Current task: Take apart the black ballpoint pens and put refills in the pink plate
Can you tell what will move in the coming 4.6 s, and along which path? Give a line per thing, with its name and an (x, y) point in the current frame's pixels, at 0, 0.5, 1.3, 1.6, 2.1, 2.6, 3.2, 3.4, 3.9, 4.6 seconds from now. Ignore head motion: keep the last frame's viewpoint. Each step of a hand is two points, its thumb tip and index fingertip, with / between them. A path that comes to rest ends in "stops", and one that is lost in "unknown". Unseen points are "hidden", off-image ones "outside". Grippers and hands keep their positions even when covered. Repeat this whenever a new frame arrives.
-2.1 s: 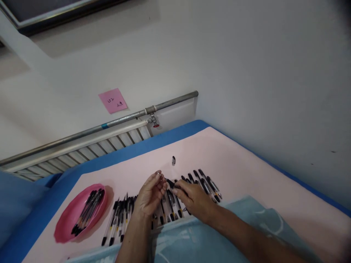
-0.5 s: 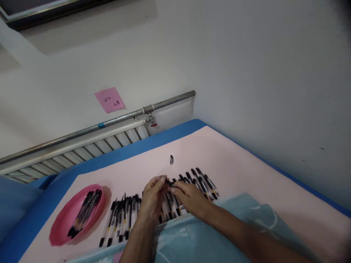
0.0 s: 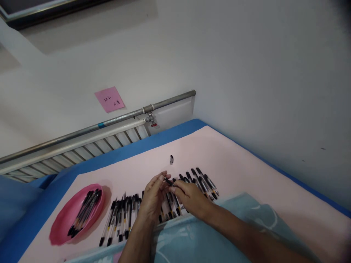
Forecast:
black ballpoint pen: (172, 185) (172, 186) (172, 186) (172, 187) (176, 180) (180, 177) (159, 188) (107, 191) (107, 193) (109, 195)
clear and black pen cap: (172, 159) (172, 159) (172, 159) (172, 159) (172, 159) (171, 156) (106, 187) (101, 186) (93, 188) (99, 190)
left hand: (164, 176)/(167, 173) (164, 176)/(167, 178) (165, 178)/(165, 181) (165, 179)/(166, 180) (169, 160)/(169, 163) (171, 158)/(169, 159) (108, 189)/(107, 186) (101, 187)/(101, 185) (91, 187)/(92, 186) (99, 190)/(102, 191)
right hand: (173, 187)/(172, 194) (172, 188)/(172, 195) (172, 189)/(175, 196) (172, 189)/(173, 197) (177, 183)/(181, 194) (181, 180)/(185, 190) (157, 193)/(161, 198) (105, 195)/(112, 205) (106, 196)/(109, 203) (110, 197)/(113, 202)

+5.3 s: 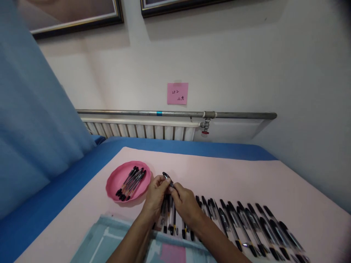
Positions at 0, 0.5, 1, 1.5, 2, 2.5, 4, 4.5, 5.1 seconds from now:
black ballpoint pen: (171, 184) (124, 166) (129, 172) hidden hidden hidden hidden hidden hidden
clear and black pen cap: (167, 178) (127, 157) hidden hidden hidden hidden hidden hidden hidden
clear pen barrel with black grip: hidden (156, 203) (156, 203) (156, 203) (168, 188) (186, 181) (171, 193) stops
black pen refill: hidden hidden hidden hidden (159, 192) (157, 194) (148, 171) stops
left hand: (172, 179)/(169, 181) (129, 164)/(130, 160) (130, 170)/(128, 167) (155, 198)/(152, 200) (160, 195)/(159, 196) (157, 201)/(156, 203) (155, 177)/(153, 172) stops
right hand: (172, 188)/(170, 193) (171, 184)/(170, 183) (173, 185)/(170, 185) (175, 185)/(171, 185) (170, 186)/(169, 190) (176, 178)/(177, 186) (165, 197)/(166, 203) stops

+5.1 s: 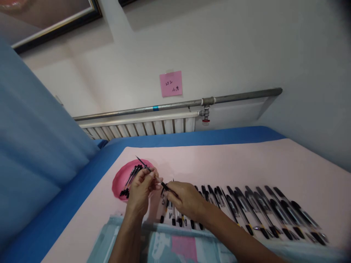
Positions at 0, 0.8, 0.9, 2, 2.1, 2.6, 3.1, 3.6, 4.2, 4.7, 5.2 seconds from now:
clear pen barrel with black grip: (167, 188) (168, 189) (168, 190) (175, 180) (175, 180) (173, 181) (173, 182) (173, 183) (169, 187) stops
black pen refill: (148, 167) (148, 167) (148, 167) (168, 170) (168, 170) (166, 171) (165, 172) (165, 173) (161, 177) hidden hidden
silver pen tip cone: hidden hidden hidden hidden hidden hidden hidden hidden (154, 171) (160, 174) (161, 175)
left hand: (155, 171)/(154, 169) (156, 171)/(155, 171) (156, 171)/(155, 171) (159, 197)/(160, 201) (162, 197)/(161, 202) (162, 195)/(160, 202) (163, 195)/(162, 203) (162, 196)/(161, 202) (155, 173)/(154, 170) (159, 175)/(158, 172) (165, 177)/(163, 176)
right hand: (168, 192)/(168, 196) (168, 192)/(168, 196) (168, 192)/(168, 196) (170, 182)/(178, 189) (170, 182)/(177, 189) (170, 183)/(177, 190) (169, 184)/(176, 191) (169, 185)/(177, 191) (168, 190)/(172, 196) (168, 190)/(173, 196) (167, 189)/(170, 194)

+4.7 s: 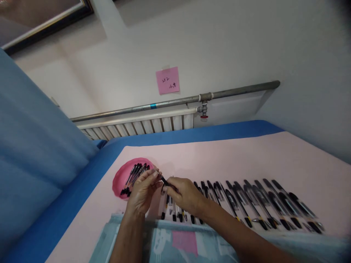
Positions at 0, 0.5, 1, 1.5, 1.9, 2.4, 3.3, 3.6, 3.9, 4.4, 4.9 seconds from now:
clear pen barrel with black grip: (168, 184) (170, 185) (169, 184) (169, 183) (169, 183) (169, 183) (174, 174) (174, 174) (172, 176) (168, 185) (168, 181)
clear and black pen cap: hidden hidden hidden hidden hidden hidden hidden (163, 187) (157, 173) (153, 171) (162, 173)
left hand: (158, 172)/(157, 170) (164, 175)/(162, 173) (163, 173)/(164, 172) (164, 171)/(165, 173) (164, 171)/(165, 174) (165, 173)/(164, 178) (164, 184)/(165, 187) (165, 186)/(164, 189) (162, 176)/(159, 176) (153, 170)/(153, 171) (165, 175)/(163, 176)
right hand: (168, 187)/(172, 193) (167, 186)/(169, 191) (166, 185)/(168, 191) (166, 185)/(167, 190) (167, 185)/(167, 190) (167, 185)/(167, 191) (172, 175)/(179, 184) (171, 176)/(180, 184) (170, 179)/(178, 186) (167, 187)/(173, 194) (167, 183)/(170, 179)

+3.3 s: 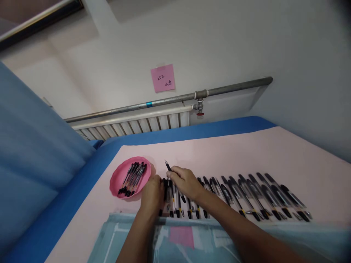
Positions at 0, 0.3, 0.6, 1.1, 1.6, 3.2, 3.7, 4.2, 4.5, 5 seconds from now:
clear pen barrel with black grip: (171, 171) (170, 171) (169, 173) (164, 182) (165, 178) (126, 166) (135, 169) hidden hidden hidden
clear and black pen cap: hidden (161, 185) (154, 171) (150, 169) (159, 171) (127, 157) hidden hidden hidden hidden
clear pen barrel with black grip: hidden hidden (163, 200) (163, 200) (163, 200) (163, 200) (163, 200) (164, 197) (159, 192) (177, 167)
left hand: (161, 182)/(162, 184) (163, 184)/(162, 187) (159, 174)/(156, 174) (150, 169)/(149, 169) (162, 172)/(160, 173) (132, 167)/(133, 168) (143, 175)/(143, 176) (161, 199)/(160, 202) (158, 192)/(157, 200) (163, 189)/(161, 193)
right hand: (169, 173)/(176, 181) (168, 174)/(177, 181) (167, 176)/(174, 183) (164, 185)/(170, 190) (164, 180)/(167, 176) (167, 177)/(164, 173) (172, 173)/(167, 170) (172, 173)/(168, 171) (172, 174)/(168, 172) (174, 169)/(175, 174)

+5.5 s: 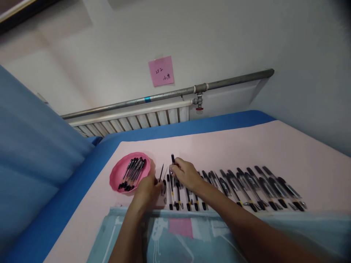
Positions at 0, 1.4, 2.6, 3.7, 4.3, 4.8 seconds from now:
clear pen barrel with black grip: (174, 164) (163, 174) (168, 167) (168, 168) (163, 175) (163, 174)
black pen refill: (161, 175) (141, 162) (160, 158) (159, 159) (153, 168) hidden
silver pen tip cone: hidden (161, 207) (161, 207) (159, 179) (148, 164) (153, 165)
left hand: (160, 182)/(159, 186) (148, 163)/(146, 162) (162, 180)/(161, 183) (159, 177)/(157, 181) (147, 163)/(147, 162) (152, 163)/(153, 164)
right hand: (171, 166)/(175, 171) (163, 176)/(163, 181) (166, 168)/(167, 173) (166, 169)/(167, 174) (162, 176)/(164, 182) (162, 174)/(164, 181)

